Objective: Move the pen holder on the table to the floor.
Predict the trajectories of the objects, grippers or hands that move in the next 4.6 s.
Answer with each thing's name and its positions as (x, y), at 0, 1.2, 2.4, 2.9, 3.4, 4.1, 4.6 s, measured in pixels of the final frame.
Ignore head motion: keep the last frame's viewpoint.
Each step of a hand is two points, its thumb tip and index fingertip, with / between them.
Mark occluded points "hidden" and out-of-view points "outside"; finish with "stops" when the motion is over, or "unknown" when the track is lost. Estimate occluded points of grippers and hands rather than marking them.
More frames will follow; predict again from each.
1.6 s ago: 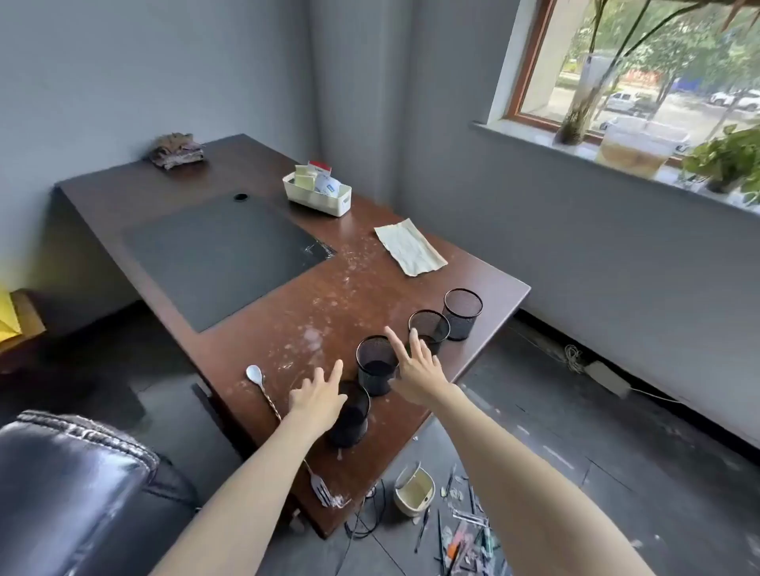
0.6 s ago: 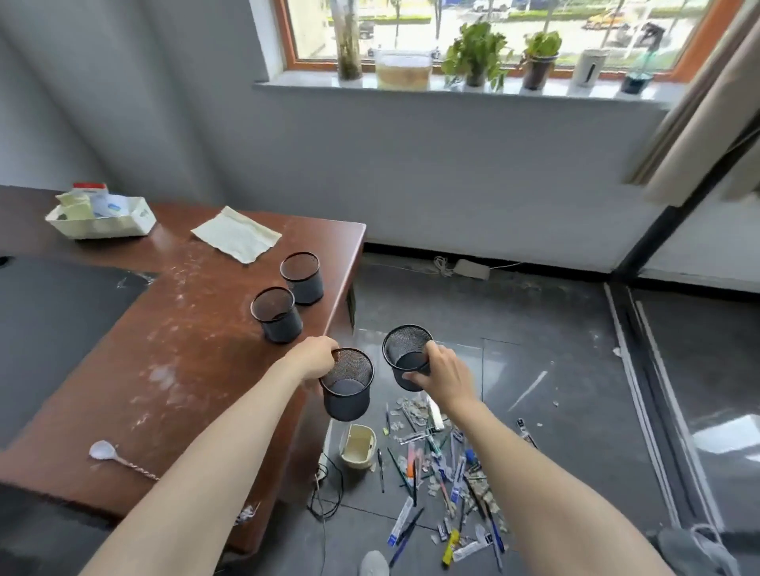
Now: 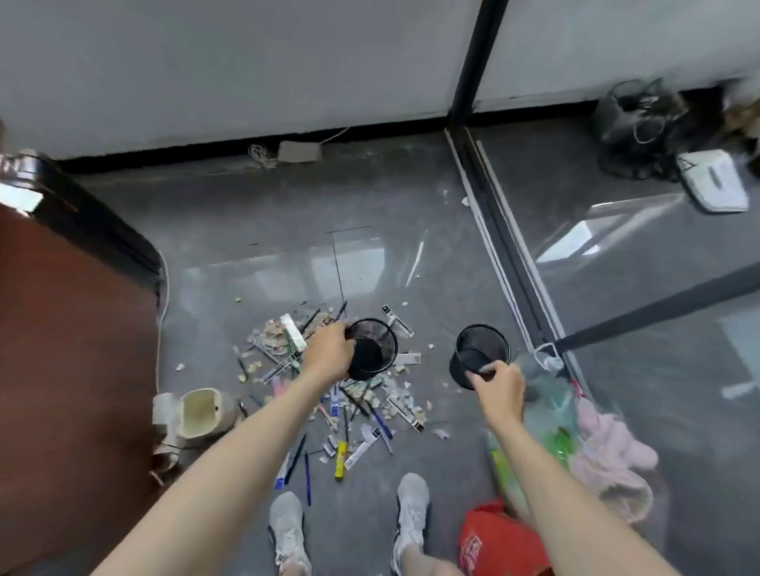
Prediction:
black mesh pen holder: (369, 349) (443, 310) stops
black mesh pen holder: (479, 355) (480, 325) stops
left hand: (349, 341)/(350, 335) (432, 316)/(435, 312) (398, 312)/(400, 303) (345, 314)/(352, 305) (57, 344)/(85, 322) outside outside
right hand: (470, 378)/(478, 377) (473, 334)/(482, 328) (435, 324)/(434, 323) (396, 316)/(396, 317) (190, 315)/(207, 317) outside outside

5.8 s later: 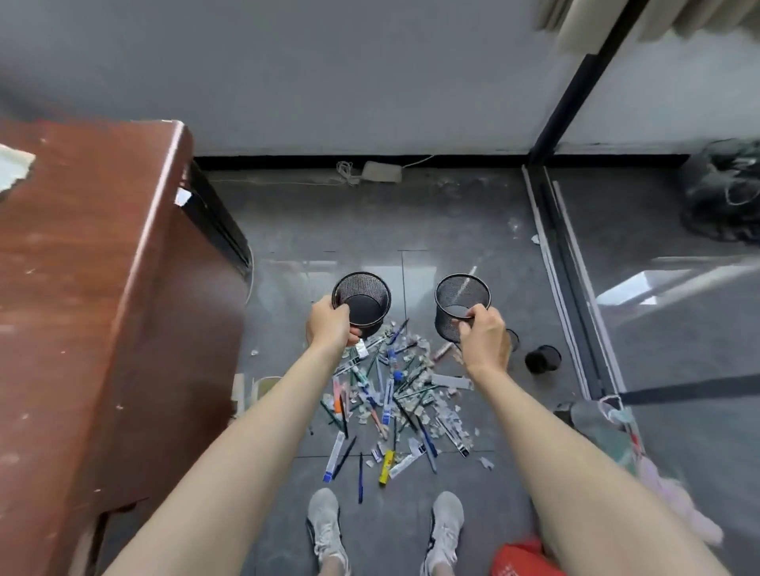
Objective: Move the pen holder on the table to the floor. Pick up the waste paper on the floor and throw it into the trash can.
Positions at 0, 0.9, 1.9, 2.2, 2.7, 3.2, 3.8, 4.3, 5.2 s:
black mesh pen holder: (361, 303) (484, 371) (512, 378) (511, 376) (499, 377) stops
black mesh pen holder: (460, 306) (534, 385) (546, 389) stops
blue and clear refill packet: hidden hidden hidden hidden hidden (387, 401) (387, 401) (387, 401) (384, 378)
left hand: (339, 314)/(349, 303) (476, 368)/(479, 368) (502, 376)/(506, 373) (501, 373)/(505, 374) (459, 353)/(459, 348) (378, 352)/(379, 352) (376, 380)/(376, 373) (390, 390)/(385, 377) (391, 403)/(397, 402)
right hand: (467, 319)/(471, 318) (531, 391)/(534, 391) (540, 403)/(551, 397) (535, 396)/(544, 388) (507, 373)/(511, 365) (415, 365)/(415, 357) (412, 384)/(406, 367) (415, 398)/(411, 392) (411, 391)/(420, 392)

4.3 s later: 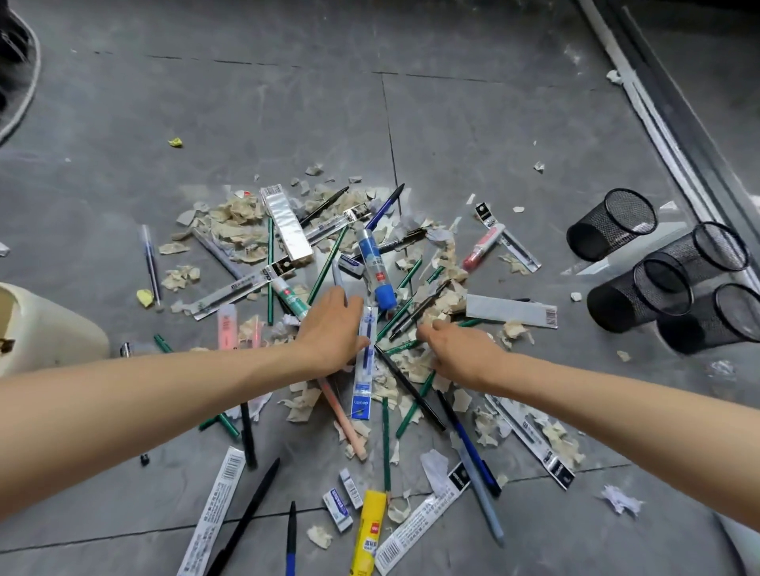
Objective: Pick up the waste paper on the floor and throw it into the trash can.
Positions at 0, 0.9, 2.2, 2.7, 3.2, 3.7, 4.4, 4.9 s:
blue and clear refill packet: (365, 362) (359, 302) (324, 263) (327, 269) stops
black pen: (410, 387) (404, 425) (311, 267) stops
black pen: (419, 309) (419, 309) (419, 309) (419, 309) (419, 309) (419, 309) (416, 292) (416, 283)
black pen: hidden hidden hidden hidden hidden (463, 326) (459, 301) (451, 266)
green pencil: (410, 346) (433, 329) (352, 331) stops
left hand: (372, 334)/(359, 305) (379, 364)/(393, 361) (306, 296)/(297, 277) (317, 321)/(328, 304) (412, 384)/(420, 370) (404, 326)/(400, 320) (393, 315)/(392, 313) (401, 313)/(388, 304)
right hand: (437, 351)/(425, 338) (430, 329)/(452, 335) (363, 328)/(350, 306) (427, 342)/(423, 314) (415, 371)/(422, 320) (463, 317)/(449, 311) (461, 302)/(459, 299) (447, 283)/(443, 270)

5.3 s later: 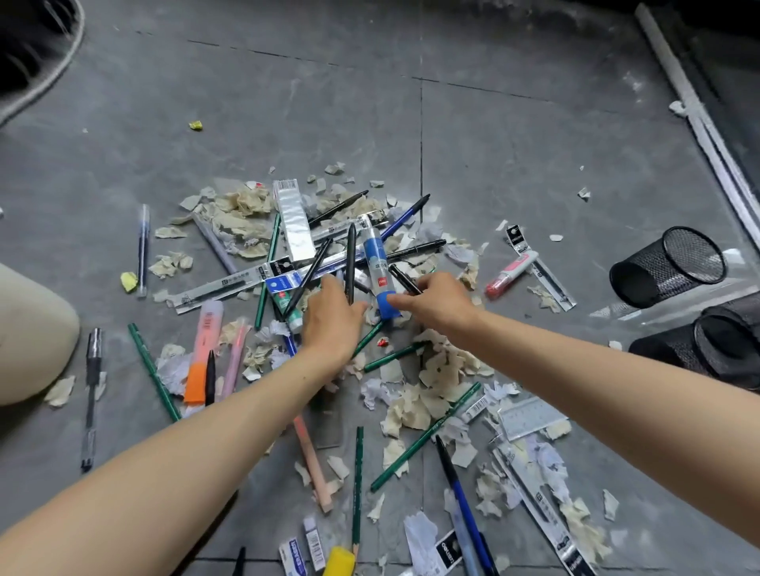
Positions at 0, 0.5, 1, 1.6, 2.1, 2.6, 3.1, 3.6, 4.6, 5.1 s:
blue-capped glue bottle: (379, 272) (379, 272) (379, 272) (379, 272) (332, 251) (343, 255) stops
black pen: (308, 277) (308, 277) (273, 264) (243, 262) stops
black pen: (350, 261) (335, 241) (309, 238) (323, 255) stops
black pen: (405, 280) (368, 261) (357, 263) stops
black marker pen: (416, 249) (416, 249) (416, 249) (400, 256) (405, 261) (405, 261) (416, 269) (401, 250) (389, 246) (389, 246)
green pencil: (368, 337) (368, 337) (368, 337) (401, 306) (351, 238) (356, 268) stops
green pencil: (395, 355) (395, 355) (395, 355) (395, 355) (395, 355) (395, 355) (395, 355) (395, 355) (395, 355) (422, 368)
left hand: (363, 294)/(342, 296) (361, 248)/(360, 273) (340, 264)/(320, 246) (380, 317)/(374, 316) (335, 293)/(341, 281) (396, 333)/(401, 311) (379, 292)/(393, 274) (355, 289)/(375, 270) (402, 340)/(399, 340) (415, 361)/(409, 354)
right hand: (385, 295)/(405, 307) (359, 268)/(359, 288) (369, 275)/(369, 237) (435, 283)/(424, 260) (378, 306)/(388, 260) (415, 322)/(411, 320) (447, 287)/(431, 286) (410, 281)/(409, 240) (401, 288)/(408, 249) (407, 295)/(406, 254)

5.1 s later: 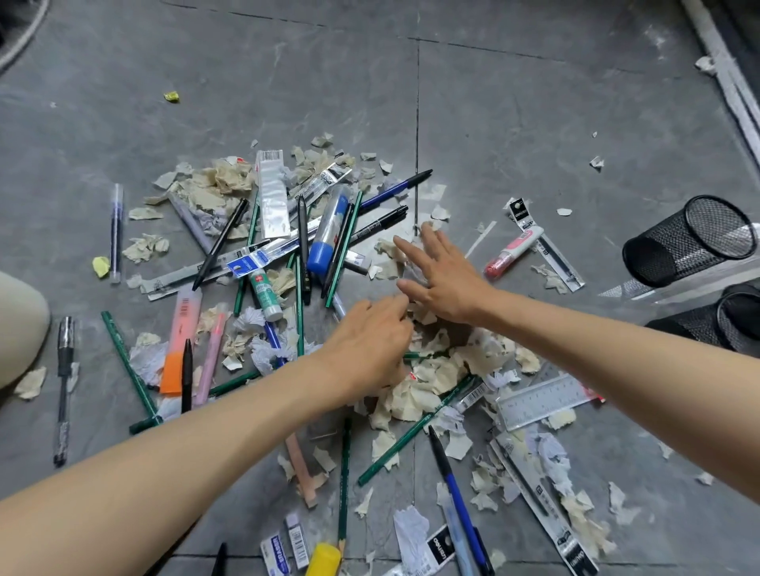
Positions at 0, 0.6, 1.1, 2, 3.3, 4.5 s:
handful of paper scraps: (437, 371) (437, 371) (412, 379) (479, 375) (460, 329) (477, 335)
green pencil: (412, 355) (357, 252) (350, 248) stops
left hand: (406, 348)/(398, 341) (326, 288)/(332, 277) (307, 282)/(294, 257) (436, 387)/(430, 319) (424, 280)/(406, 237) (469, 333)/(469, 275)
right hand: (398, 277)/(397, 232) (415, 235)/(421, 206) (383, 312)/(385, 263) (508, 334)/(517, 294) (427, 362)/(465, 267) (458, 324)/(452, 323)

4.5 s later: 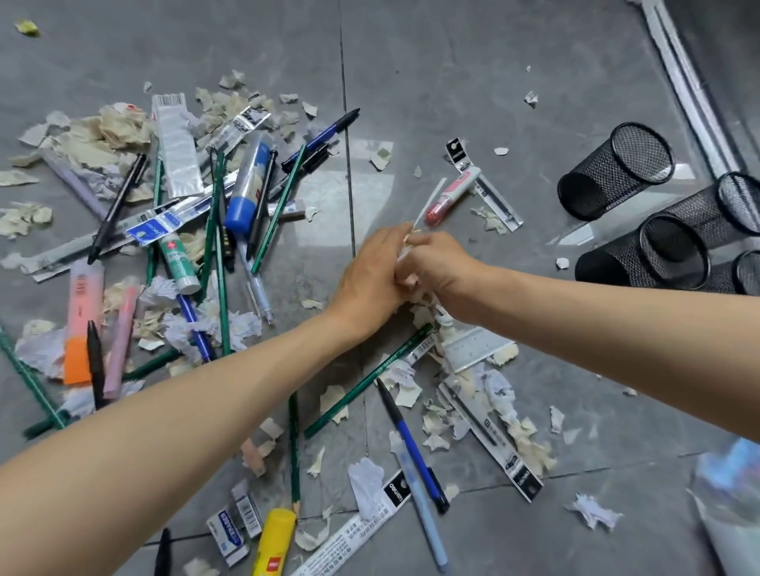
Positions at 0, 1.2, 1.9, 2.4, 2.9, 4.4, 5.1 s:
handful of paper scraps: (410, 276) hidden outside outside outside hidden hidden
green pencil: (368, 380) (368, 380) (368, 380) (368, 380) (368, 380) (368, 380) (350, 369)
blue and black pen with pale blue pen: (413, 457) (413, 457) (413, 457) (413, 457) (413, 457) (413, 457) (419, 487)
left hand: (413, 281)/(408, 221) outside outside outside outside (337, 406)/(321, 386) (337, 423)/(316, 428)
right hand: (400, 273)/(393, 273) outside outside outside outside (452, 433)/(464, 437) (389, 475)/(424, 466)

